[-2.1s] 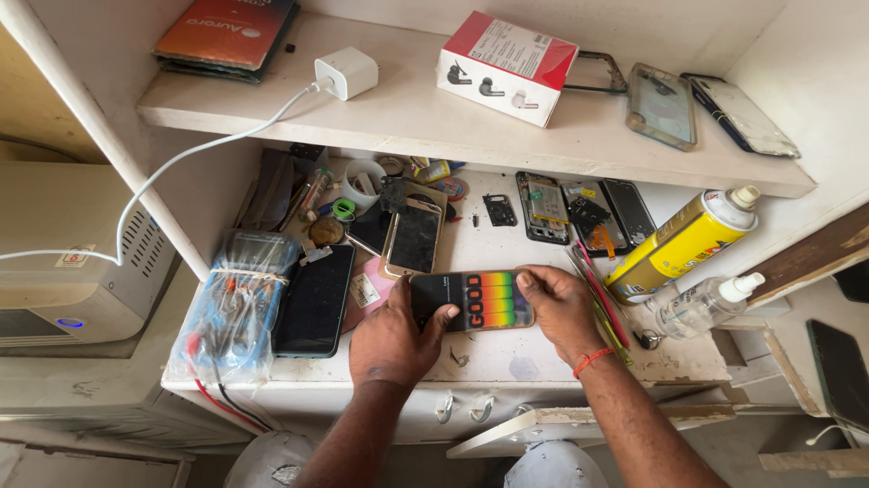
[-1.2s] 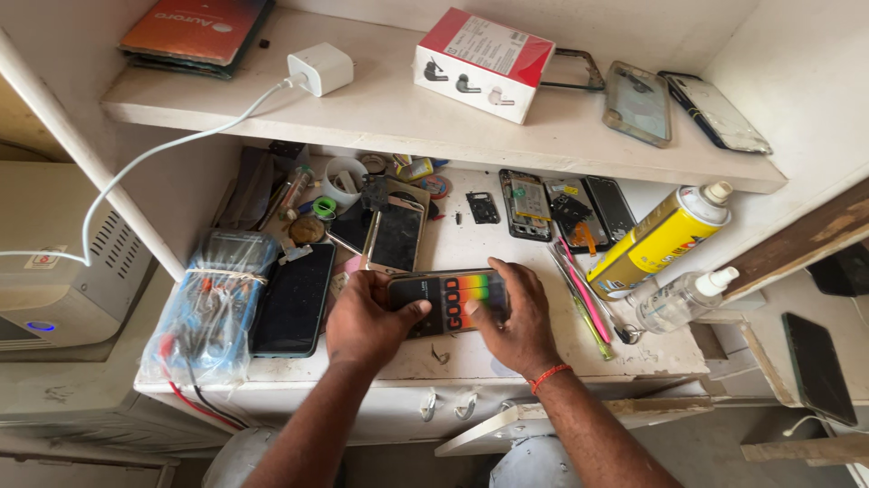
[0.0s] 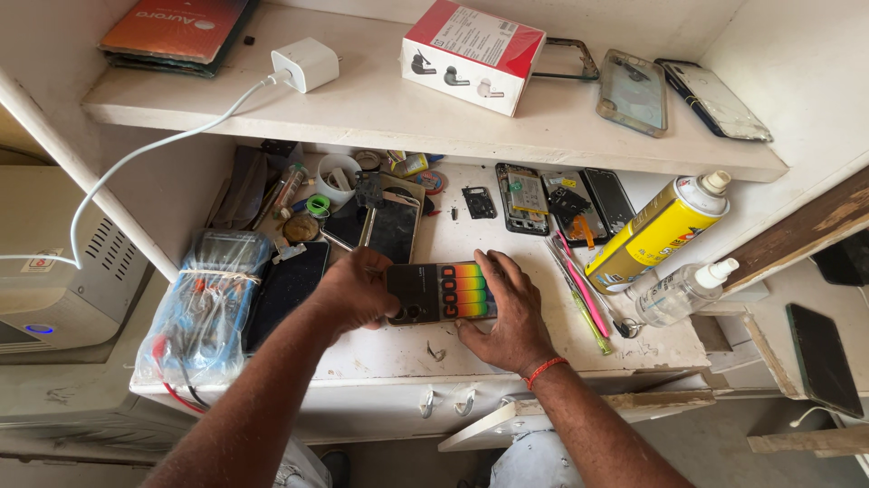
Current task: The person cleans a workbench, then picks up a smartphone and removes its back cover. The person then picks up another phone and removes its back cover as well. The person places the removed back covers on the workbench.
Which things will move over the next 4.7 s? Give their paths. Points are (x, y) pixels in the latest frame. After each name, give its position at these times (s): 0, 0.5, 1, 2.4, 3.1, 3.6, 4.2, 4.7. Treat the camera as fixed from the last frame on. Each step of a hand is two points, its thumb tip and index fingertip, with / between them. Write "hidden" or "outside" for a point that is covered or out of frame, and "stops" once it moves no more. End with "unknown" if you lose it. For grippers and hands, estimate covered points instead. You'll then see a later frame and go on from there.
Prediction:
clear rainbow phone case: (441, 291) (440, 289) (444, 284) (452, 279) (544, 232) (537, 239) (555, 290) (662, 136)
left hand: (397, 312)/(388, 272) (397, 308)/(383, 256) (398, 303)/(397, 285) (412, 313)/(404, 296) (400, 321)/(394, 292) (398, 322)/(387, 289) stops
right hand: (465, 324)/(479, 253) (462, 326)/(479, 251) (451, 323)/(483, 251) (459, 314)/(491, 244) (533, 274)/(518, 262) (541, 280)/(551, 284) (608, 319)/(598, 310) (757, 182)/(721, 195)

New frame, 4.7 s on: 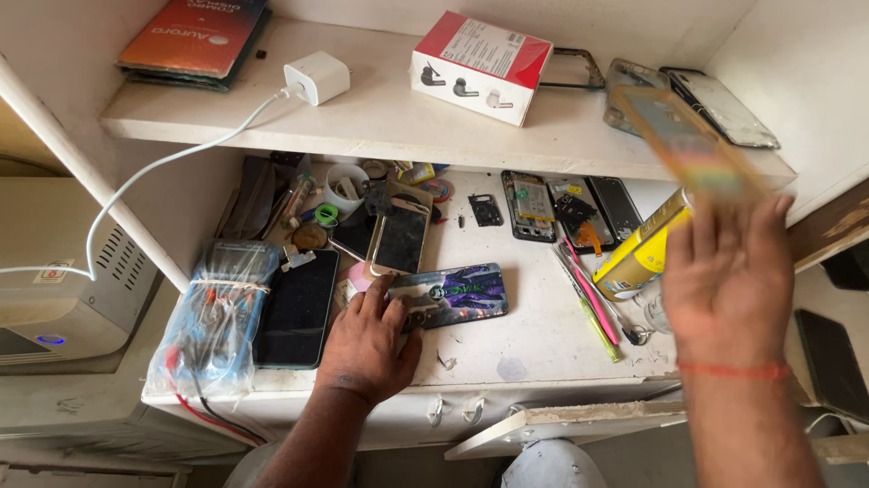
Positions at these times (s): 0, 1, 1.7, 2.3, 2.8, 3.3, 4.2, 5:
clear rainbow phone case: (686, 146) (677, 126) stops
dark-framed smartphone body: (447, 297) (455, 295) (448, 304) (456, 313) (453, 319) (494, 282) (480, 310) (482, 307)
Joker-print back cover with black inside: (447, 297) (454, 296) (448, 304) (455, 319) (452, 324) (494, 282) (480, 310) (481, 306)
left hand: (415, 336)/(400, 306) (419, 330)/(407, 299) (410, 338)/(400, 305) (413, 322)/(388, 273) (416, 328)/(398, 309) (413, 322)/(397, 277) (466, 319)/(466, 300) (465, 320)/(470, 310)
right hand: (793, 196)/(752, 208) (476, 325)/(485, 273) (484, 301)/(483, 270) (493, 327)/(486, 308) (471, 327)/(479, 317) (515, 292)/(503, 292) (514, 309)/(501, 311) (470, 359)/(511, 293)

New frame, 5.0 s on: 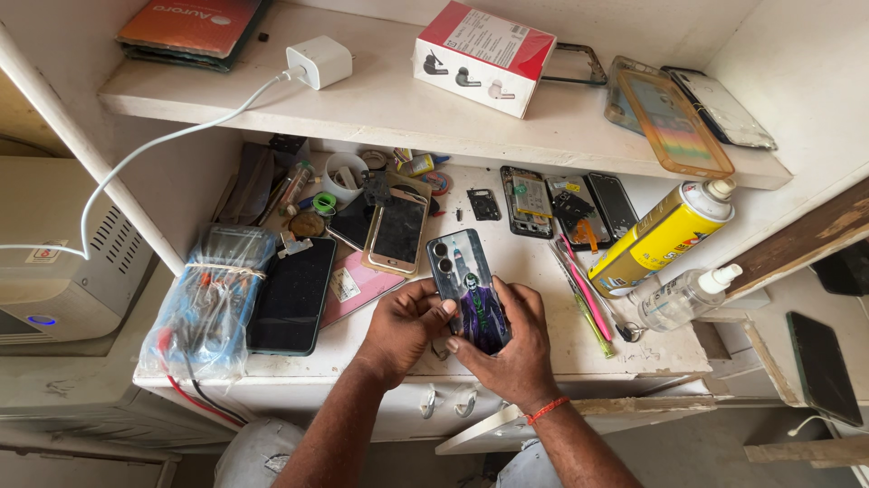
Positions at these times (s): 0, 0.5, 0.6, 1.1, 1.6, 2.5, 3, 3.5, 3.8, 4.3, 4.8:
dark-framed smartphone body: (468, 291) (468, 299) (466, 300) (465, 302) (463, 300) (462, 309) (458, 297) (455, 282) (454, 283) (457, 283) (448, 282)
Joker-print back cover with black inside: (468, 291) (469, 299) (467, 299) (541, 272) (529, 278) (521, 305) (519, 289) stops
left hand: (451, 304)/(457, 295) (445, 293)/(455, 293) (442, 291)/(455, 291) (437, 290)/(451, 298) (434, 288)/(449, 292) (432, 297)/(447, 301) (429, 284)/(447, 288) (429, 278)/(443, 278) (427, 277)/(442, 276) (432, 278)/(448, 269) (418, 271)/(438, 262)
right hand: (455, 342)/(497, 279) (462, 334)/(495, 297) (473, 329)/(496, 305) (556, 298)/(550, 292) (555, 295)/(552, 290) (515, 340)/(522, 325) (435, 361)/(495, 277) (446, 336)/(489, 266) (444, 334)/(490, 267) (448, 333)/(497, 271) (437, 336)/(486, 271)

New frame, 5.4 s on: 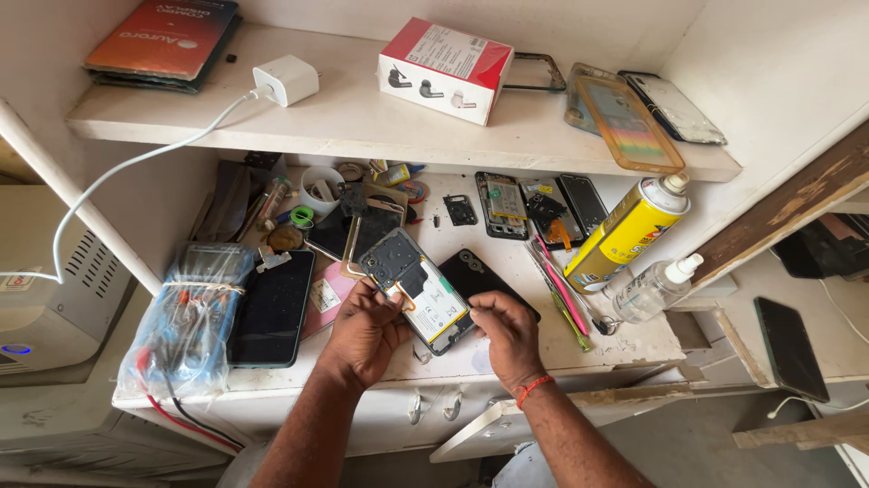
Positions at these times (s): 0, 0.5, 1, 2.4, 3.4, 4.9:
dark-framed smartphone body: (418, 290) (407, 288) (412, 300) (426, 267) (444, 289) (430, 299)
left hand: (399, 295)/(397, 276) (390, 308)/(390, 275) (399, 300)/(379, 292) (408, 285)/(419, 270) (449, 325)/(449, 316) (457, 323)/(399, 266)
right hand: (476, 312)/(468, 306) (460, 320)/(476, 307) (456, 315)/(476, 305) (473, 273)/(473, 274) (473, 294)/(468, 263) (476, 305)/(476, 292)

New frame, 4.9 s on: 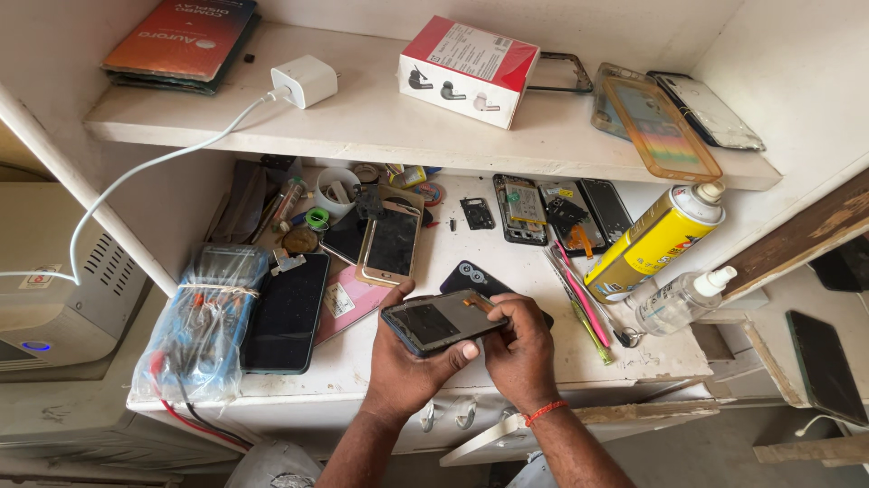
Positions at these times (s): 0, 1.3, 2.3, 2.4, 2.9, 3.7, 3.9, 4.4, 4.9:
left hand: (475, 352)/(413, 286) (419, 289)/(447, 311) (432, 288)/(436, 297) (435, 289)/(437, 302) (441, 296)/(446, 309) (431, 292)/(441, 308) (434, 292)/(443, 307) (440, 296)/(448, 314) (444, 301)/(450, 318)
right hand: (493, 327)/(494, 314) (473, 332)/(469, 304) (482, 337)/(476, 298) (484, 337)/(479, 298) (467, 337)/(472, 314) (473, 343)/(479, 342) (477, 345)/(480, 337) (491, 345)/(499, 352) (499, 354)/(505, 365)

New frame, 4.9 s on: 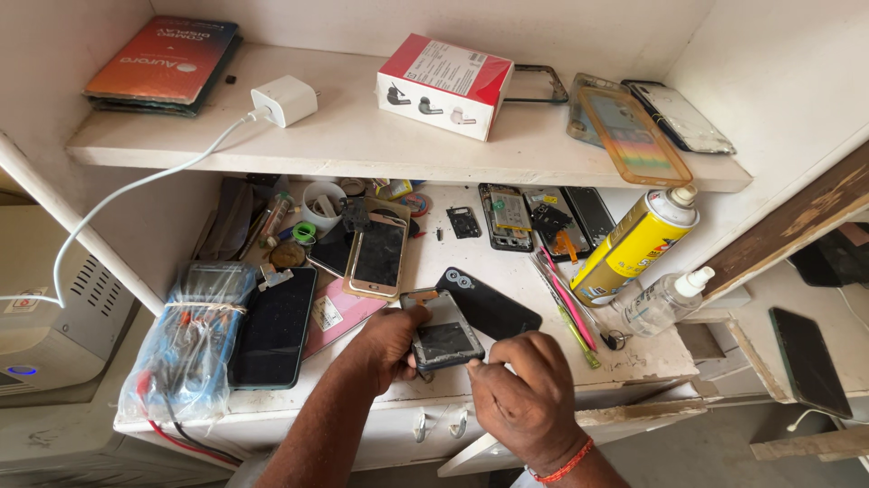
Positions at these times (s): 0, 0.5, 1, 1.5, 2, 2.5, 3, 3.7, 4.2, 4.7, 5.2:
dark-framed smartphone body: (441, 329) (444, 335) (454, 304) stops
black smartphone with teal edges: (273, 328) (273, 328) (273, 328) (281, 312) (241, 289) (283, 278) (303, 325) (316, 309) (310, 344) (321, 347) (294, 332)
pink smartphone: (339, 313) (339, 313) (339, 313) (339, 313) (339, 313) (339, 313) (339, 313) (339, 313) (336, 314) (344, 322) (314, 301)
left hand: (427, 310)/(434, 327) (432, 310)/(435, 326) (424, 303)/(417, 313) (292, 382)/(267, 307) (224, 324)/(218, 307) (233, 340)/(236, 289) (269, 386)/(279, 318) (305, 358)/(282, 281) (315, 382)/(281, 282) (332, 390)/(294, 287) (311, 342)/(299, 305)
right hand: (477, 361)/(482, 373) (461, 307)/(457, 314) (466, 288)/(461, 280) stops

